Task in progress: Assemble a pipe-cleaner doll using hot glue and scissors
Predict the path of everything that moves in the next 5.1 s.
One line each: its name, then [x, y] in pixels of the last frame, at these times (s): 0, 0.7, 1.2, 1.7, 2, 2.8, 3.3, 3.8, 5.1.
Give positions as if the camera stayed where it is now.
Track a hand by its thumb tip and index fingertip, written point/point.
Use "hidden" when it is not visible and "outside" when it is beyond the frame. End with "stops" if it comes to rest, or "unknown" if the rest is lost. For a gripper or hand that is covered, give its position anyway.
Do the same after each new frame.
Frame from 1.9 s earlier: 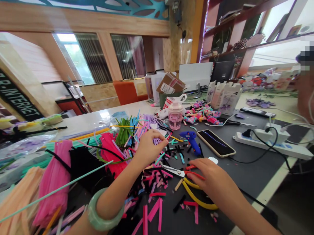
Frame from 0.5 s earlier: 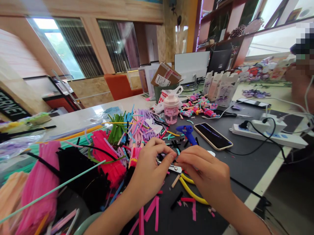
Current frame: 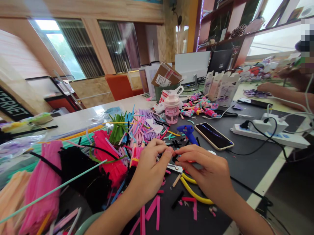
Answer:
small black pipe-cleaner piece: [175, 157] [177, 158] [186, 161] [185, 163] [187, 165] [186, 164] [186, 162] [185, 161] [182, 164]
left hand: [172, 147]/[175, 161] [173, 151]/[176, 157] [187, 164]/[180, 160] [186, 165]/[183, 162] [186, 166]/[183, 165] [184, 165]/[183, 165] [182, 163]/[182, 160] [173, 156]/[179, 161] [169, 158]/[176, 164]
right hand: [180, 158]/[178, 166] [178, 161]/[182, 164] [188, 163]/[192, 168] [188, 167]/[192, 173] [188, 169]/[194, 177] [190, 167]/[200, 176] [192, 163]/[201, 175] [193, 163]/[198, 175] [193, 164]/[193, 179]

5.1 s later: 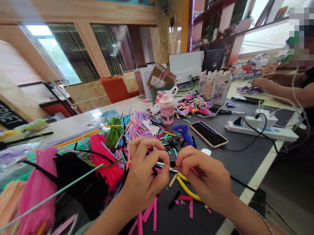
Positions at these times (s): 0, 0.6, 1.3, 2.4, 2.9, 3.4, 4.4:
small black pipe-cleaner piece: [173, 164] [179, 168] [216, 151] hidden hidden hidden hidden
pipe-cleaner doll in pink dress: [129, 164] [129, 164] [129, 164] [129, 164] [129, 164] [129, 164] [131, 147]
left hand: [161, 159]/[168, 165] [133, 142]/[132, 146] [137, 144]/[136, 154] [107, 143]/[110, 147] [115, 142]/[115, 146] [112, 137]/[115, 147] [81, 140]/[81, 145]
right hand: [183, 164]/[182, 179] [183, 170]/[192, 181] [223, 154]/[225, 159] [160, 86]/[160, 83] unknown

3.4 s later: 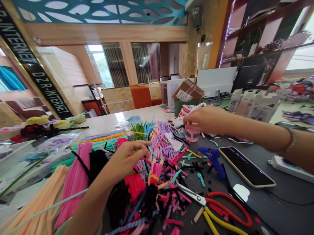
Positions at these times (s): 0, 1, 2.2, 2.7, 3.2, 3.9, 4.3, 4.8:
pipe-cleaner doll in pink dress: [154, 178] [160, 162] [242, 172] [208, 182] [203, 185] [198, 178] [195, 185] [192, 179]
left hand: [149, 150]/[149, 160] [125, 148]/[121, 151] unknown
right hand: [182, 133]/[184, 131] [165, 166]/[163, 163] [240, 178]/[234, 177] [223, 194]/[221, 206] [220, 214]/[211, 207] [219, 192]/[208, 181] [216, 198]/[207, 185] [221, 189]/[216, 175]

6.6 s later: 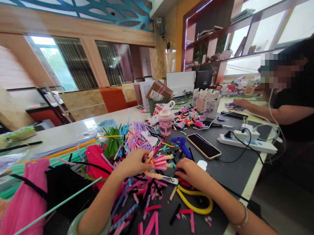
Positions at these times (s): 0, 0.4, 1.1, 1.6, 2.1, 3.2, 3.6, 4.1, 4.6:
pipe-cleaner doll in pink dress: [154, 163] [154, 170] [155, 166] stops
translucent glue stick: hidden hidden hidden hidden hidden [176, 151] [177, 153] [190, 140] [204, 130]
left hand: [154, 167]/[148, 164] [154, 174]/[151, 170] [149, 147]/[147, 151] [157, 141]/[162, 140] [158, 127]/[158, 127] [161, 119]/[164, 120] [174, 134]/[173, 132] [172, 135]/[173, 132] [176, 137]/[179, 134]
right hand: [176, 172]/[175, 173] [181, 168]/[179, 168] [178, 166]/[174, 162] [179, 165]/[176, 163] [181, 160]/[179, 161] [188, 166]/[188, 168] [192, 164]/[188, 168] [205, 138]/[205, 142] [220, 132]/[220, 133]

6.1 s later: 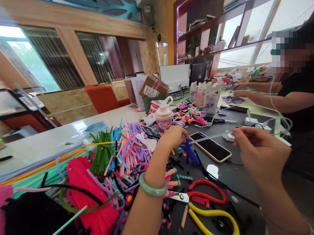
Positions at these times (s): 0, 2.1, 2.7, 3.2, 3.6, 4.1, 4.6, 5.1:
blue hot glue gun: hidden [186, 148] [184, 146] [184, 146] [184, 145] [184, 146] [192, 135] [207, 129]
translucent glue stick: [211, 137] [206, 140] [206, 142] [206, 142] [208, 142] [207, 143] [223, 138] [256, 141]
right hand: [233, 131]/[234, 133] [218, 138]/[224, 145] [209, 138]/[215, 131] [200, 145]/[204, 135] [187, 154]/[186, 144] [186, 152]/[182, 146] [192, 144]/[191, 137] [203, 140]/[203, 133]

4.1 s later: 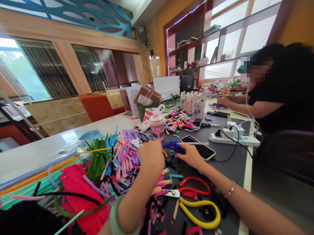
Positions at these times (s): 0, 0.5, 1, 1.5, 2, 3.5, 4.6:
pipe-cleaner doll in pink dress: [162, 181] [162, 179] [160, 174] [166, 161] [171, 155] [179, 170] [168, 145]
blue hot glue gun: [175, 147] [180, 137] [191, 131] [195, 132] [195, 134] [198, 133] [206, 134]
translucent glue stick: [194, 144] [206, 138] [229, 139] [239, 143] [243, 144] [239, 137] [237, 141]
left hand: [159, 151]/[157, 147] [163, 179]/[162, 166] [165, 167]/[162, 167] [178, 157]/[175, 159] [173, 142]/[173, 145] [181, 180]/[180, 161] [172, 143]/[168, 148]
right hand: [177, 153]/[173, 148] [181, 144]/[180, 139] [189, 140]/[190, 135] [193, 141]/[194, 135] [193, 144]/[194, 138] [195, 142]/[195, 139] [196, 141]/[197, 139]

